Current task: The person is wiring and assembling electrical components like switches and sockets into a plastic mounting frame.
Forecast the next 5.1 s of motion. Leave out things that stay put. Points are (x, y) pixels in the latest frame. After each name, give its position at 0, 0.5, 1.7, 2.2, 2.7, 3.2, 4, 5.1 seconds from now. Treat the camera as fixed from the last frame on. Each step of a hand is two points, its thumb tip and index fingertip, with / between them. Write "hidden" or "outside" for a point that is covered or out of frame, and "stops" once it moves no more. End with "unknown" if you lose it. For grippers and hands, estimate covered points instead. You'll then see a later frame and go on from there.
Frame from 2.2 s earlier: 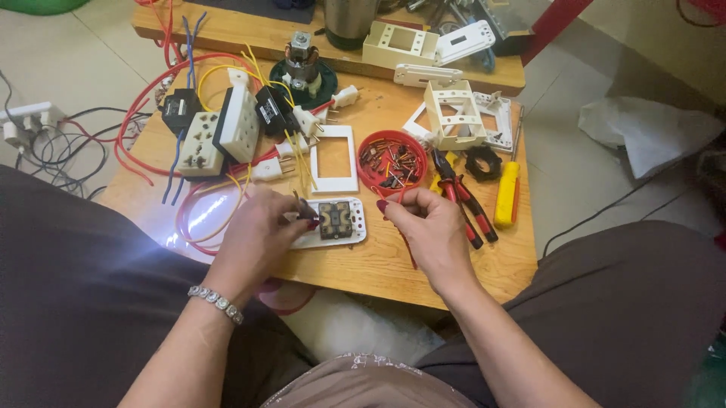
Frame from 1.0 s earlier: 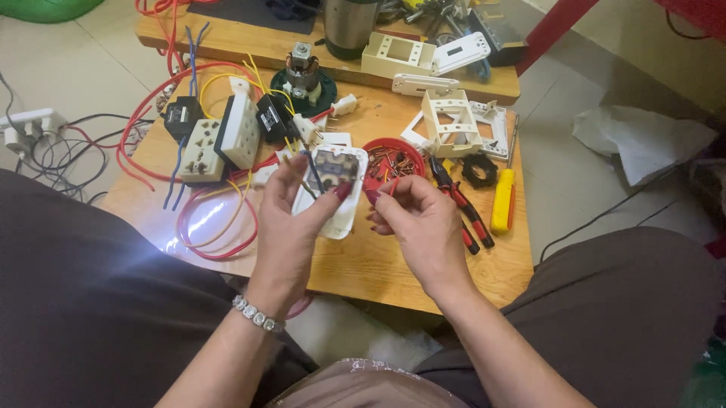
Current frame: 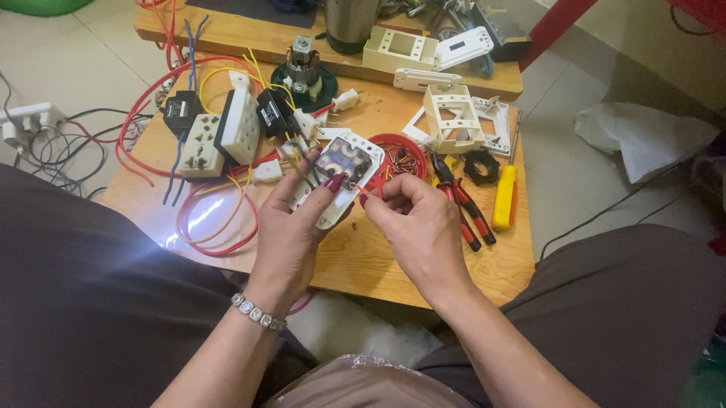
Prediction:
white socket and switch plate with short wires: (337, 176) (341, 170) (344, 170) (347, 170) (351, 168) (357, 166) stops
left hand: (342, 181)/(317, 151) (342, 191)/(314, 150) (341, 183)/(317, 144) (346, 185)/(320, 148) (348, 184)/(324, 144) (353, 190)/(330, 149) (357, 183)/(333, 148) (359, 183)/(335, 147)
right hand: (370, 207)/(371, 206) (373, 205)/(372, 205) (366, 204)/(366, 196) (372, 201)/(368, 194) (374, 201)/(370, 198) (378, 200)/(375, 203) (379, 195)/(378, 187) (381, 198)/(379, 198)

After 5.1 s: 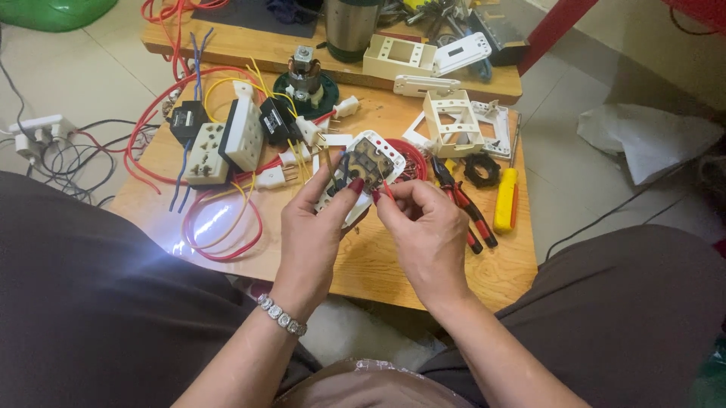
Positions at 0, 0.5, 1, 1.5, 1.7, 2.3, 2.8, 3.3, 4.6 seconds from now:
white socket and switch plate with short wires: (360, 172) (350, 177) (331, 210) (325, 214) stops
short red wire: (388, 190) (385, 189) (406, 190) (411, 181) (409, 177) (420, 212) (424, 210) (420, 212) (416, 204)
left hand: (360, 187)/(336, 153) (351, 186)/(329, 161) (329, 222)/(321, 191) (344, 175)/(332, 140) (384, 170)/(381, 160) (409, 227)/(410, 227) (420, 224)/(402, 197) (386, 218)/(399, 225) (392, 201)/(396, 197)
right hand: (383, 201)/(381, 201) (374, 203)/(375, 192) (397, 204)/(396, 187) (403, 190)/(402, 179) (399, 190)/(396, 177) (420, 213)/(421, 206) stops

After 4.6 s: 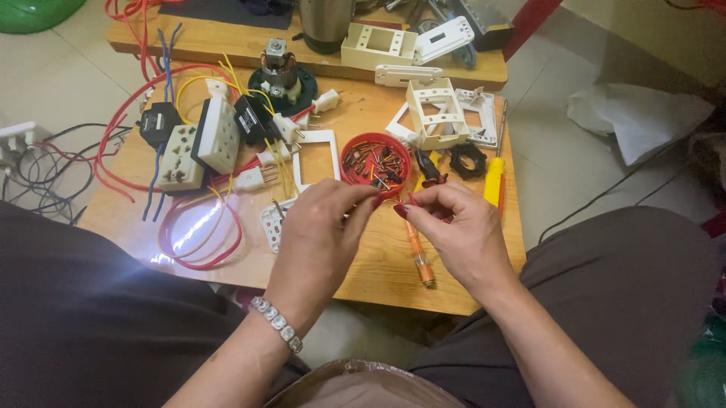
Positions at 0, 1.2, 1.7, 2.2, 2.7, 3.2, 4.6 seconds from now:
short red wire: (400, 203) (394, 198) stops
left hand: (373, 201)/(378, 197) (372, 201)/(380, 198) (379, 200)/(386, 191) (374, 181)/(391, 178) (367, 181)/(384, 185) (357, 173)/(379, 179) (359, 240)/(364, 263)
right hand: (406, 215)/(407, 208) (398, 215)/(399, 208) (398, 210)/(400, 205) (393, 204)/(392, 199) (387, 212)/(385, 201) (390, 204)/(392, 197) (393, 206)/(388, 204)

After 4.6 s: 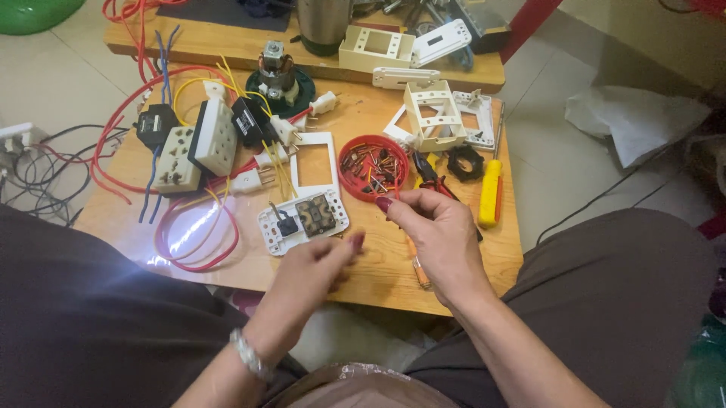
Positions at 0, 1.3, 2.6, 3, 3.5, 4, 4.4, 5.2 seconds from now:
white socket and switch plate with short wires: (303, 221) (325, 212) (334, 199) (328, 203) (321, 203) (319, 199) (321, 207) (328, 202)
short red wire: (391, 195) (358, 217) (374, 208) (365, 215) (355, 215) (354, 209) (356, 211) (355, 204)
left hand: (357, 240)/(362, 263) (305, 216)/(309, 215) (326, 216)/(328, 211) (341, 229)/(322, 213) (327, 227)/(309, 214) (321, 223)/(307, 210) (326, 221)/(309, 210) (317, 207)/(309, 202)
right hand: (391, 206)/(386, 205) (360, 229)/(358, 225) (360, 221)/(359, 221) (355, 226)/(360, 217) (352, 230)/(361, 212) (352, 225)/(355, 216) (346, 228)/(352, 207) (354, 215)/(347, 197)

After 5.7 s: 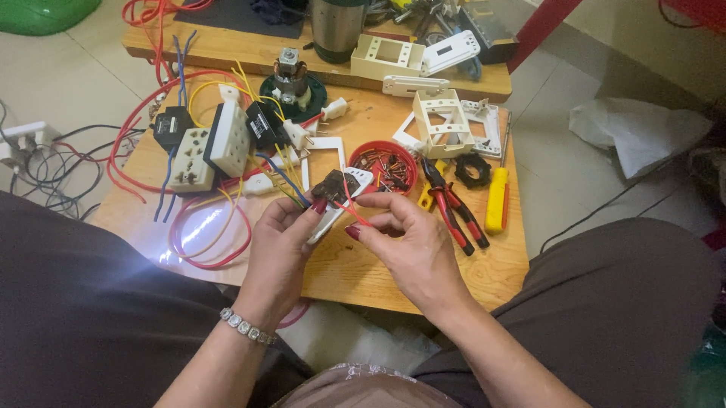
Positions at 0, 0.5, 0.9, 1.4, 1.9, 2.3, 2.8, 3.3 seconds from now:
white socket and switch plate with short wires: (335, 199) (336, 201) (332, 208) (334, 218) (326, 218) (281, 235) stops
short red wire: (358, 218) (374, 234) (367, 250) (374, 255) (376, 261) (396, 235) (399, 220) (394, 195)
left hand: (323, 210)/(309, 204) (338, 212)/(318, 206) (349, 218)/(318, 211) (347, 231)/(321, 223) (331, 228)/(319, 213) (303, 223)/(290, 156) (387, 194)/(376, 180) (342, 160)/(347, 168)
right hand: (356, 236)/(356, 204) (357, 219)/(363, 209) (360, 238)/(359, 232) (374, 240)/(373, 235) (369, 251)/(369, 224) (393, 219)/(392, 198) (394, 189)/(395, 177) (433, 171)/(426, 171)

